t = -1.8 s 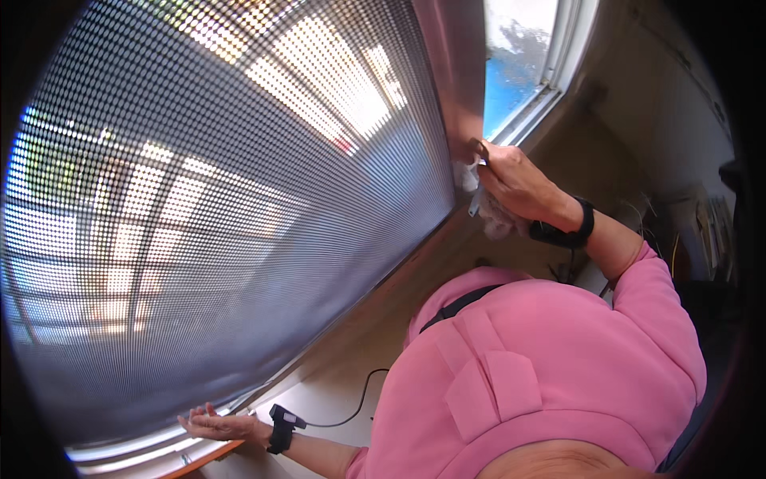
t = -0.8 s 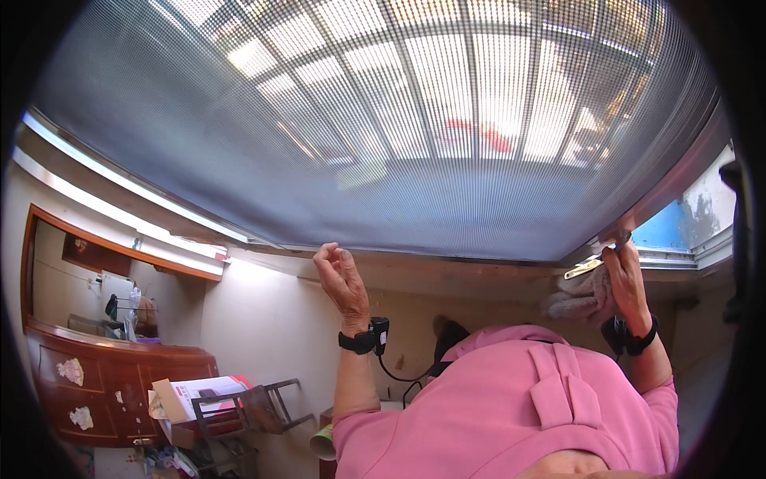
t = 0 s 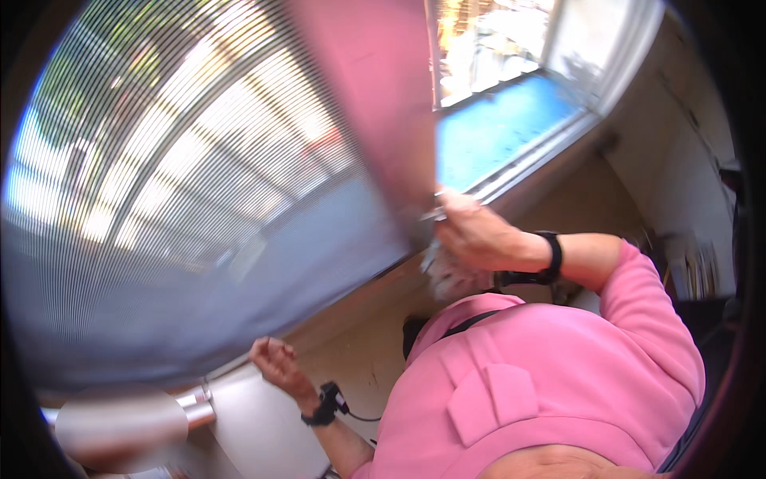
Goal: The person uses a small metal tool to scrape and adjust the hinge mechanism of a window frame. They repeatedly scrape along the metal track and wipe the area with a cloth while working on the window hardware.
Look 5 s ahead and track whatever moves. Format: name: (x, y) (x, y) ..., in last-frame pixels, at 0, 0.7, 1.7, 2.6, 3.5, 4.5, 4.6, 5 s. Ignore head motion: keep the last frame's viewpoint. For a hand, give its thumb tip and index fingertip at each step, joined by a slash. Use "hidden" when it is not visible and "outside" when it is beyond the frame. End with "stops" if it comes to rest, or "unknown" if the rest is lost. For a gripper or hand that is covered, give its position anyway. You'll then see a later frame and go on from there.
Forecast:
sliding mesh window screen: (203, 192) (424, 119) hidden hidden hidden hidden hidden hidden
gray cloth: (452, 274) (600, 183) (573, 137) (606, 105) (609, 79) (604, 92) stops
small metal nail clipper tool: (433, 216) (561, 158) (514, 159) (505, 158) (502, 154) (496, 153) (497, 152) (503, 149)
left hand: (274, 344)/(273, 338) (557, 217)/(556, 205) (528, 165)/(521, 168) (511, 159)/(507, 164) (510, 159)/(509, 166) (502, 157)/(499, 164) (506, 158)/(503, 165) (508, 151)/(506, 157)
right hand: (449, 229)/(429, 211) (575, 168)/(570, 177) (559, 136)/(546, 137) (596, 104)/(591, 106) (621, 61)/(608, 70) (615, 79)/(604, 82) stops

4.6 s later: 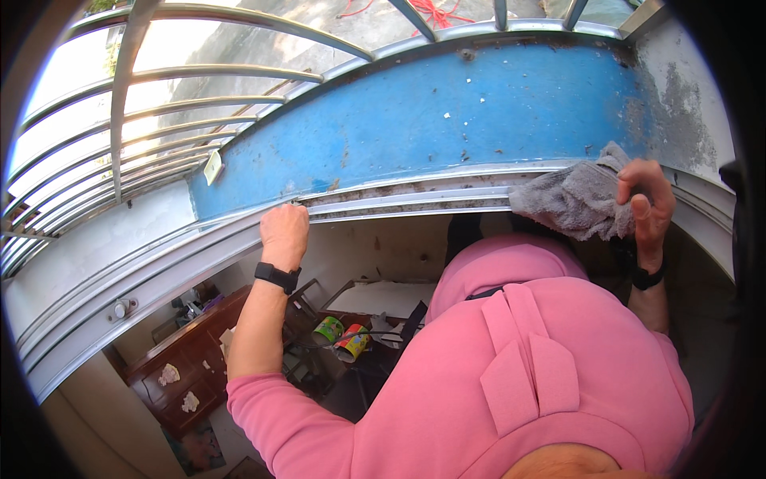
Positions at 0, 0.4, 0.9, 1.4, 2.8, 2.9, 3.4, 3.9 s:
small metal nail clipper tool: (295, 205) (292, 211) (290, 207) (288, 204) (293, 195) (292, 197) (286, 205) (313, 221)
left hand: (294, 220)/(293, 223) (289, 219)/(287, 224) (298, 207)/(294, 203) (293, 212)/(289, 211) (297, 202)/(292, 201) (302, 199)/(297, 199) (301, 210)/(299, 213) (320, 221)/(318, 224)
right hand: (637, 206)/(621, 174) (638, 200)/(621, 171) (630, 187)/(615, 166) (628, 179)/(613, 163) (600, 168)/(604, 152) (599, 168)/(603, 153) (604, 177)/(606, 163) (597, 223)/(599, 188)

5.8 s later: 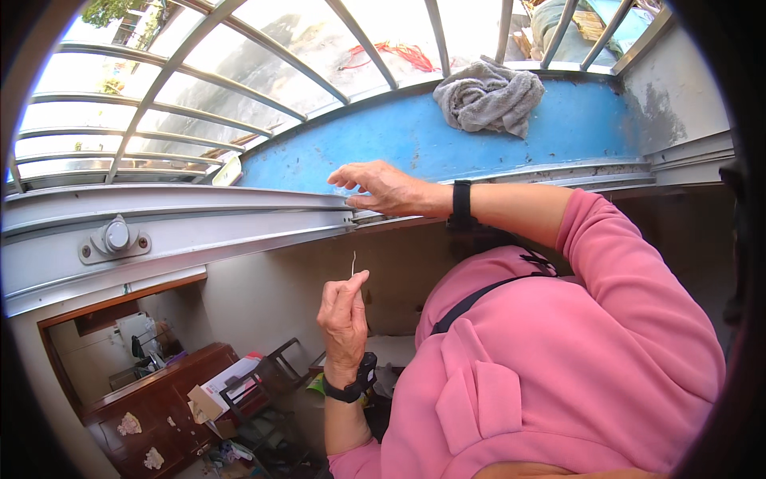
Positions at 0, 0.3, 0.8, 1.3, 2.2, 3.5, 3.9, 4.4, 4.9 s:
small metal nail clipper tool: (353, 269) (271, 148) (265, 150) (268, 140) (359, 219) (390, 177) (352, 159) (362, 170) (372, 186)
aluminum-framed sliding glass window: (132, 196) (123, 212) (119, 219) (108, 209) (134, 231) (162, 233) stops
left hand: (357, 289)/(364, 268) (278, 204)/(275, 191) (264, 207)/(259, 206) (266, 196)/(260, 197) (368, 239)/(361, 207) (389, 220)/(386, 205) (369, 192)/(355, 175) (364, 193)/(346, 169) (365, 194)/(368, 193)
right hand: (350, 201)/(335, 184) (337, 202)/(316, 188) (338, 204)/(331, 194) (346, 200)/(330, 188) (347, 180)/(329, 163) (386, 168)/(388, 181) (357, 157)/(358, 147) (371, 174)/(367, 166) (382, 188)/(379, 178)

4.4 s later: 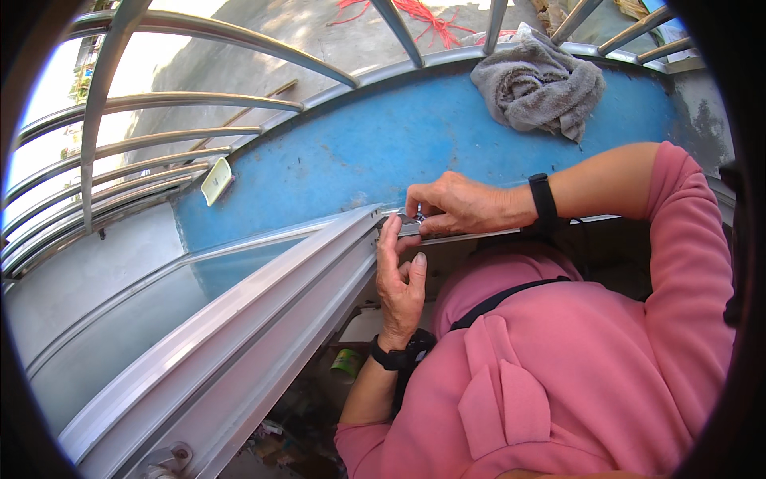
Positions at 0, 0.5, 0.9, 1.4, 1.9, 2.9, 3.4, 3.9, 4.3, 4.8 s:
small metal nail clipper tool: (413, 224) (430, 252) (434, 238) (401, 227) (385, 231) (391, 219) (390, 227) (371, 226) (376, 223) (415, 224)
left hand: (417, 255)/(389, 220) (419, 258)/(421, 251) (408, 260)/(397, 242) (425, 273)/(426, 258) (423, 286)/(428, 273) (410, 290)/(415, 277) (415, 291)/(421, 278) (410, 288)/(414, 276) (406, 287)/(411, 276) (412, 292)/(416, 279)
right hand: (426, 232)/(418, 216) (448, 265)/(440, 245) (455, 243)/(431, 234) (417, 230)/(385, 225) (399, 230)/(392, 223) (409, 221)/(409, 215) (400, 229)/(408, 220) (373, 229)/(380, 222) (380, 222)/(386, 217) (423, 225)/(428, 219)

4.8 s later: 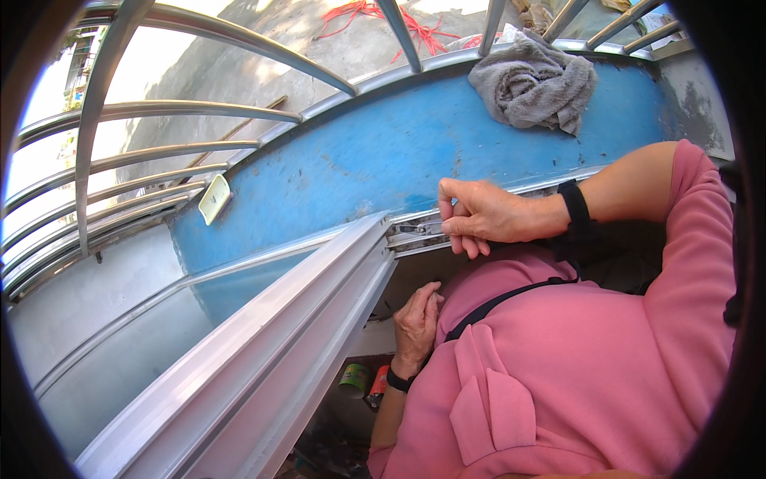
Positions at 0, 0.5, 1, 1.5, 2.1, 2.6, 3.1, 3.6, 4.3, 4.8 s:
small metal nail clipper tool: (436, 225) (398, 224) (414, 215) (426, 217) (405, 221) (401, 221) (413, 221) (407, 226) (418, 212) (408, 231)
right hand: (444, 225)/(448, 219) (404, 227)/(407, 222) (421, 215)/(425, 207) (442, 214)/(424, 213) (419, 219)/(402, 221) (412, 221)/(396, 222) (431, 218)/(426, 212) (423, 225)/(405, 226) (428, 207)/(421, 201) (424, 233)/(414, 223)

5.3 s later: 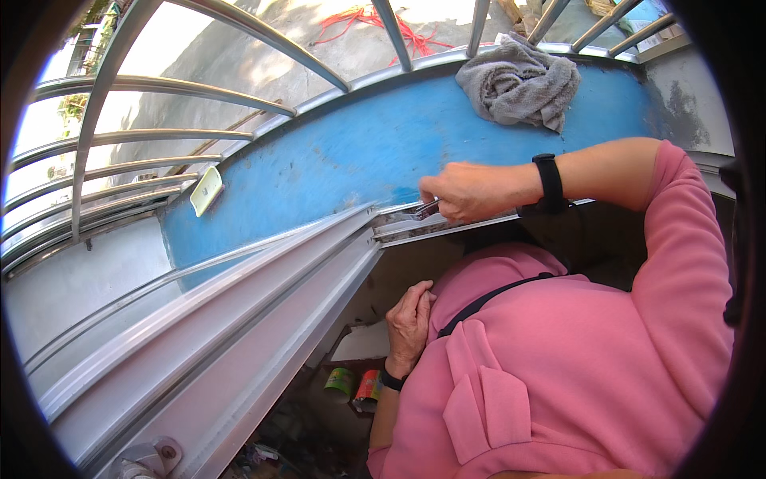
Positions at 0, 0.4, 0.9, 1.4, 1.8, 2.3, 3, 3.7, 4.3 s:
small metal nail clipper tool: (425, 211) (395, 215) (380, 221) (377, 217) (393, 208) (380, 211) (381, 203) (377, 209) (380, 217)
left hand: (425, 294)/(428, 282) (428, 288)/(431, 276) (425, 278)/(428, 267) (425, 281)/(426, 269) (426, 280)/(428, 268) (424, 282)/(426, 270) (421, 276)/(423, 265) (421, 280)/(423, 268) (425, 286)/(427, 274)
right hand: (443, 209)/(432, 202) (417, 217)/(389, 212) (390, 221)/(392, 219) (384, 215)/(386, 226) (411, 212)/(418, 226) (393, 220)/(408, 222) (388, 210)/(411, 204) (378, 222)/(407, 217) (382, 218)/(410, 232)

